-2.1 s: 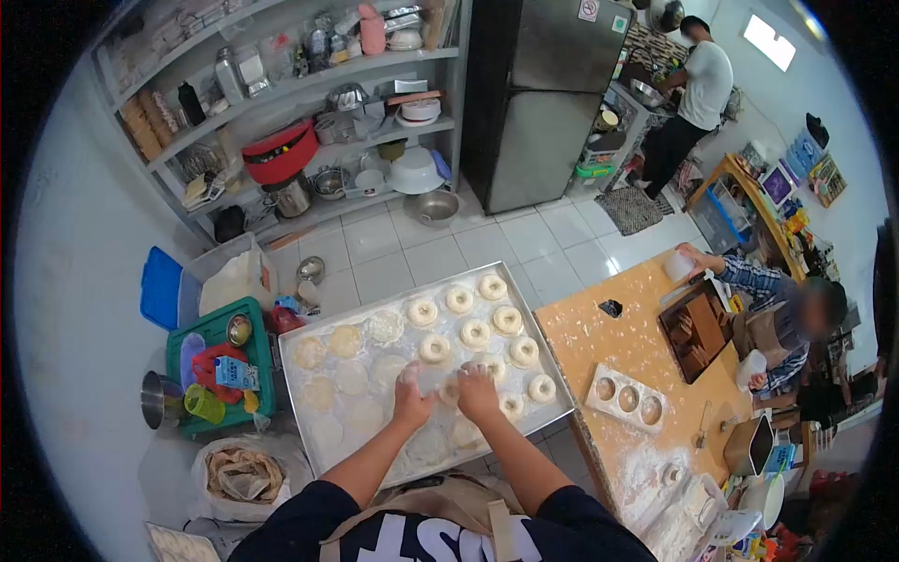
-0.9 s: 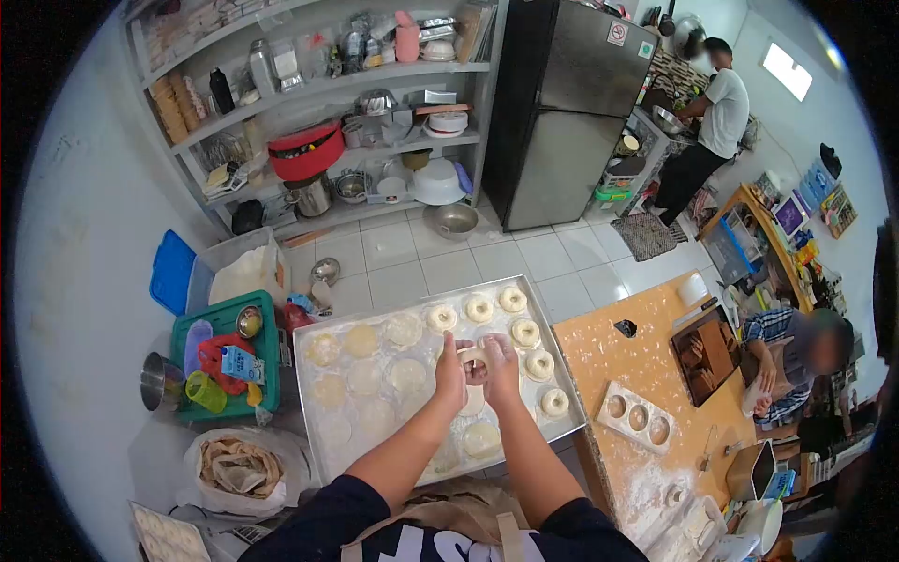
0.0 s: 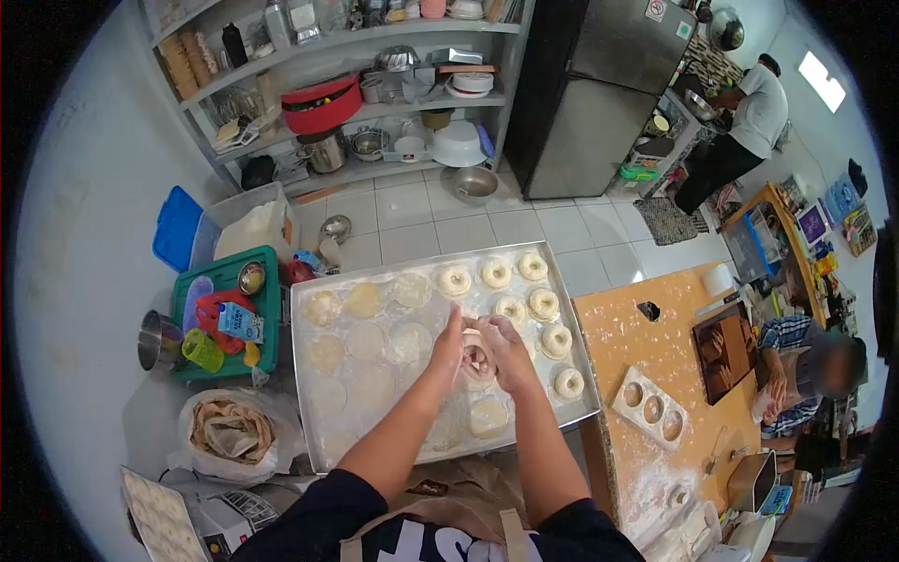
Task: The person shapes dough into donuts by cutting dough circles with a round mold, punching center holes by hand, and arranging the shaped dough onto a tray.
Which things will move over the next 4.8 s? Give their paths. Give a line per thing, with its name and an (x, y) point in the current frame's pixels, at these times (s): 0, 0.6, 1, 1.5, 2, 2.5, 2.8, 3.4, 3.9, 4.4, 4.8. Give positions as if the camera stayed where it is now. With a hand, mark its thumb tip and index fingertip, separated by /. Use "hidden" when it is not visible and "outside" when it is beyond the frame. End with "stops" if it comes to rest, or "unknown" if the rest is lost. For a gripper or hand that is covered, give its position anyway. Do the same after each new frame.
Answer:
dough ring: (478, 355) (475, 367) (478, 367) (474, 367) (478, 368) (485, 376) (491, 381) (491, 381) hidden hidden hidden
dough piece shaped into a ring: hidden hidden hidden hidden hidden hidden (638, 561) (638, 561) (638, 561) (678, 541) (636, 483)
left hand: (452, 307)/(482, 325) (463, 323)/(478, 342) (469, 351)/(459, 346) (455, 385)/(466, 369) (466, 387)/(475, 363) (476, 407)/(490, 364) (572, 413)/(577, 367) (653, 465)/(674, 431) (631, 435)/(663, 396) (636, 428)/(669, 393) (639, 432)/(672, 401)
right hand: (491, 320)/(488, 319) (481, 335)/(479, 336) (484, 357)/(491, 354) (491, 386)/(482, 369) (485, 386)/(489, 366) (635, 462)/(650, 448) outside outside/(670, 557) outside (694, 536)/(696, 530) (683, 504)/(697, 487)

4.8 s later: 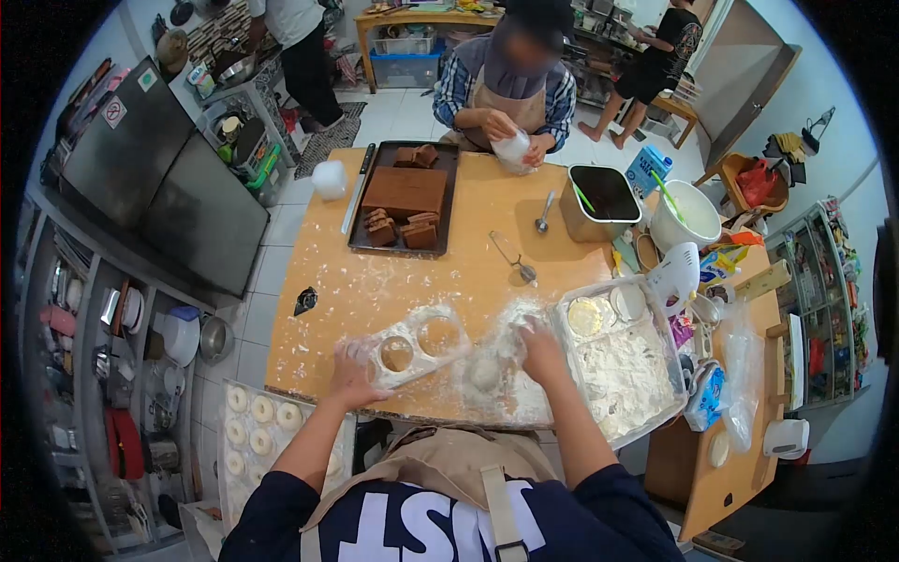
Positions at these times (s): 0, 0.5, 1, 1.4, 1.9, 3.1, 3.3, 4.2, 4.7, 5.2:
white three-hole mold: (398, 353) (492, 375) (484, 375) (482, 379) hidden (482, 374) stops
small round dough cutter: (523, 332) (571, 350) (508, 369) (482, 375) (485, 374) (496, 365) (485, 374) (497, 366) (482, 375) (495, 364)
left hand: (389, 395)/(374, 343) (468, 405)/(482, 354) (458, 404)/(471, 356) (457, 401)/(469, 352) unknown
right hand: (528, 352)/(518, 327) (570, 355)/(571, 342) (511, 376)/(509, 365) (491, 378)/(486, 373) (491, 380)/(485, 375) (504, 370)/(500, 366) (494, 375)/(491, 373) (501, 369)/(494, 361) (490, 378)/(483, 374) (498, 367)/(493, 363)

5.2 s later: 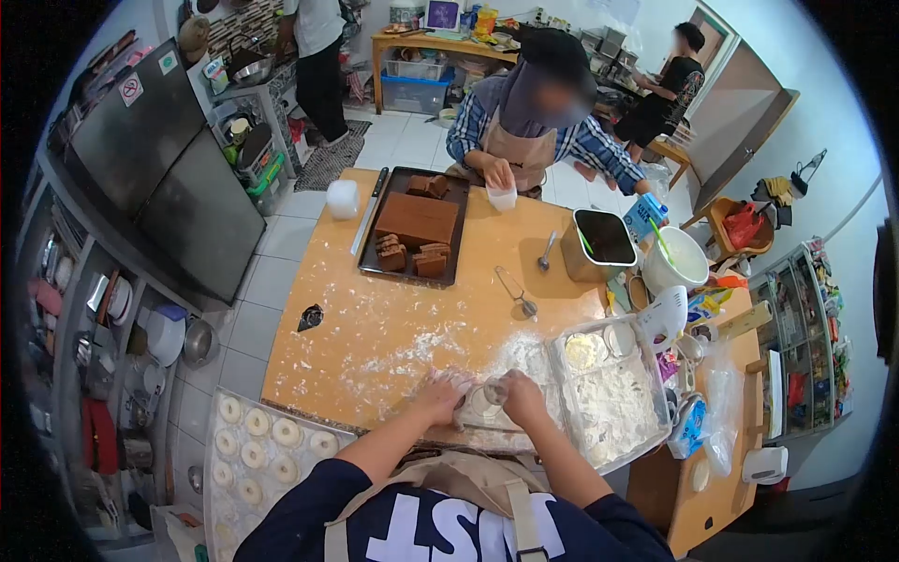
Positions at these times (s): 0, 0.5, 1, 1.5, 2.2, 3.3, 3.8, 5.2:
small round dough cutter: (496, 392) (483, 400) (483, 403) (484, 403) (500, 394) (491, 399) (485, 401) (528, 361)

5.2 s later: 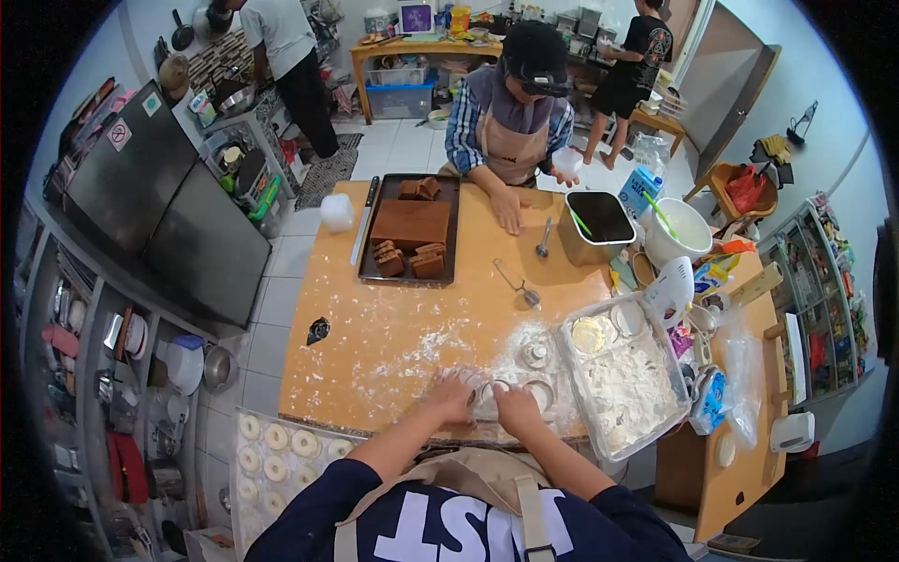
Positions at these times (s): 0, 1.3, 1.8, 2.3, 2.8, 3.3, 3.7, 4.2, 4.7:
dough piece shaped into a ring: (490, 400) (497, 388) (550, 374) (571, 374) (572, 369) (488, 397) (344, 484) (290, 538) (298, 540)
white three-hole mold: (494, 399) (402, 375) stops
left hand: (473, 424)/(481, 376) (499, 405)/(489, 369) (550, 380)/(540, 362) (569, 369)/(564, 359) (560, 369)/(566, 352) (440, 396)/(470, 379) (302, 488)/(327, 475) (262, 555)/(276, 537) (255, 541)/(281, 529)
right hand: (502, 399)/(501, 392) (499, 398)/(512, 381) (555, 382)/(571, 363) (574, 377)/(588, 344) (577, 366)/(591, 323) (495, 408)/(486, 379) (322, 484)/(324, 476) (265, 529)/(267, 525) (270, 536)/(272, 534)

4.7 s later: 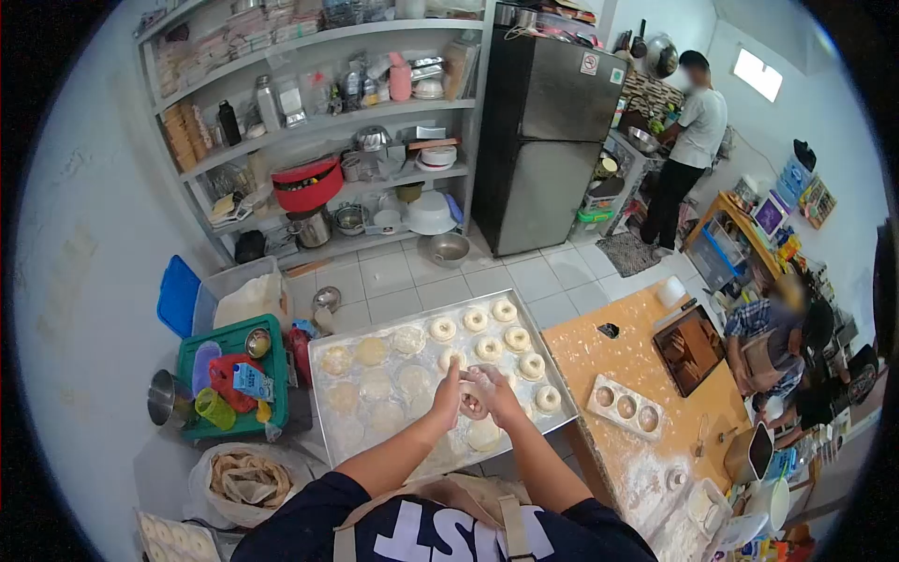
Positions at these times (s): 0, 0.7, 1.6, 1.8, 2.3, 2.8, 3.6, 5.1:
dough piece shaped into a ring: (473, 399) (494, 394) (489, 413) (481, 427) (483, 428) (483, 430) hidden hidden
left hand: (452, 358)/(474, 378) (468, 361)/(495, 377) (467, 380)/(487, 392) (466, 401)/(477, 409) (483, 438)/(484, 422) (472, 441)/(480, 428) (494, 464)/(501, 423) (615, 437)/(634, 399)
right hand: (474, 372)/(471, 373) (512, 370)/(507, 368) (499, 391)/(494, 393) (489, 410)/(489, 412) (502, 428)/(504, 420) (496, 443)/(486, 430) (650, 482)/(662, 474) outside

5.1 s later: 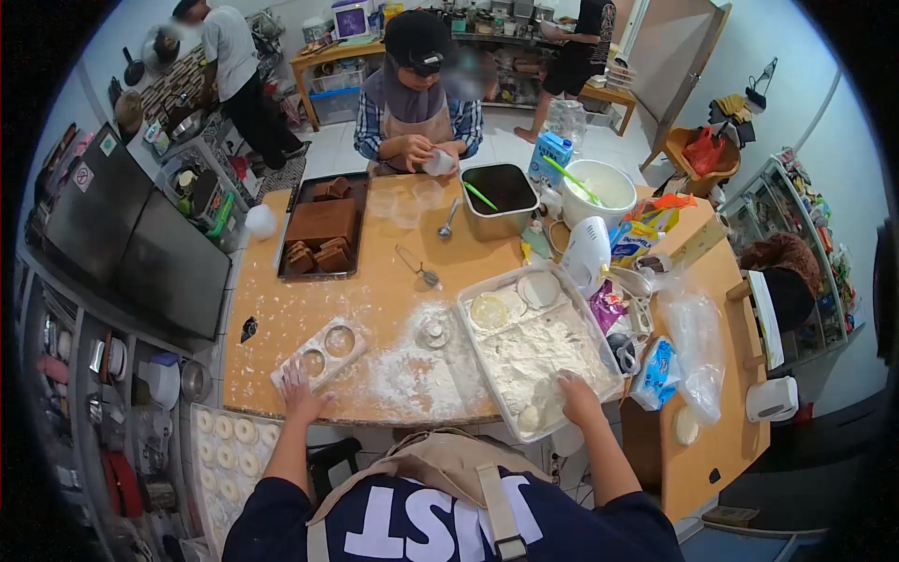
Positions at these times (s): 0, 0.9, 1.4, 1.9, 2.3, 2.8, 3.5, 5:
floured dough piece: (548, 395) (384, 364) (372, 373) (372, 373) (372, 373) (372, 373) (372, 373) hidden
white three-hole mold: (316, 360) (316, 360) (385, 372) (400, 376) stops
small round dough cutter: (434, 332) (434, 332) (451, 326) (455, 359) (393, 370) stops
left hand: (331, 396)/(299, 360) (311, 401)/(291, 358) (361, 405)/(364, 355) (376, 402)/(386, 357) (375, 397)/(377, 355) stops
right hand: (569, 398)/(560, 382) (412, 362)/(405, 343) (450, 330)/(449, 317) (451, 366)/(451, 350) (402, 377)/(392, 369) stops

